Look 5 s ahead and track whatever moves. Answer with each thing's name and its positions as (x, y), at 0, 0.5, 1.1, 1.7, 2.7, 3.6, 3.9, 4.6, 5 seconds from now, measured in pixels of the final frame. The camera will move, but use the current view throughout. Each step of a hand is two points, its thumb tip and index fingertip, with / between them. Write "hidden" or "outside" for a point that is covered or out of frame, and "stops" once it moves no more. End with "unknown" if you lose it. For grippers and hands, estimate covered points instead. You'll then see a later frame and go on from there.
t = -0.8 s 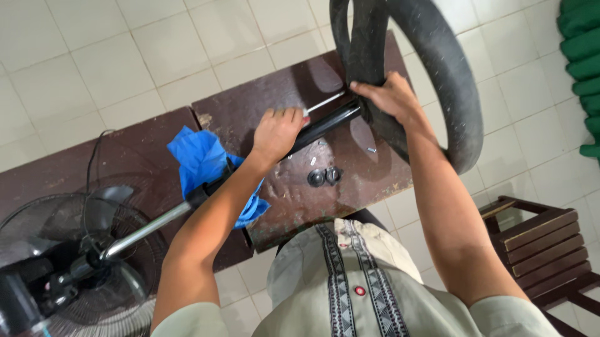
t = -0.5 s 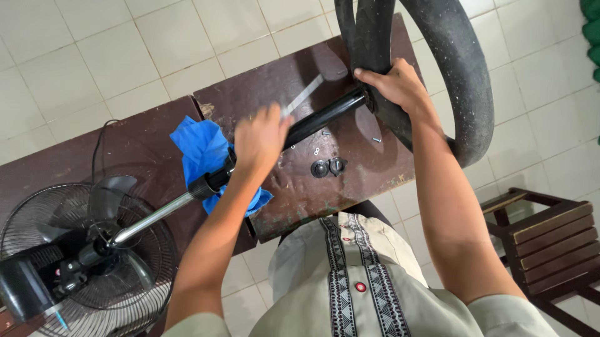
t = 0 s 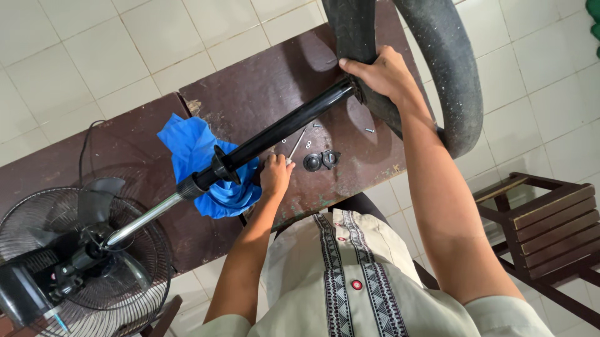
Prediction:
screwdriver with pale handle: (291, 156) (284, 167) stops
black round fan base: (398, 56) (402, 57) (423, 43) (423, 43) (379, 72) stops
small silver screw: (308, 144) (306, 130) (364, 109) outside hidden hidden hidden hidden hidden
left hand: (294, 164)/(283, 162) (314, 145)/(310, 140) (350, 112)/(351, 104) (505, 51)/(506, 40) (413, 43)/(405, 44) (419, 33)/(414, 29) (421, 33)/(417, 29) (429, 30)/(423, 31) (427, 28)/(421, 30)
right hand: (343, 64)/(362, 66) (345, 68)/(365, 67) (376, 78)/(412, 40) (501, 57)/(530, 36) (367, 81)/(358, 78) (359, 98)/(354, 91) (359, 99)/(352, 89) (361, 96)/(354, 86) (364, 96)/(359, 81)

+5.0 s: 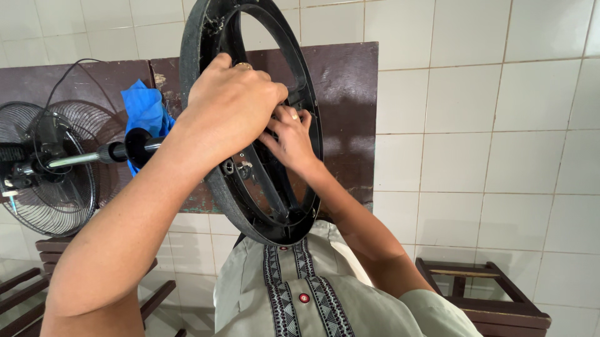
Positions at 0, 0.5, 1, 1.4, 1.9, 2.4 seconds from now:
black round fan base: (253, 122) (256, 122) (255, 123) (252, 124) (273, 128) (300, 112)
left hand: (268, 107)/(270, 104) (268, 113)/(270, 106) (269, 107)/(271, 105) (265, 107)/(268, 104) (202, 62)/(211, 46) (235, 157)/(237, 152)
right hand: (258, 137)/(260, 120) (259, 142)/(264, 140) (262, 143)/(264, 138) (264, 150)/(257, 140) (273, 142)/(269, 131) (301, 120)/(294, 120)

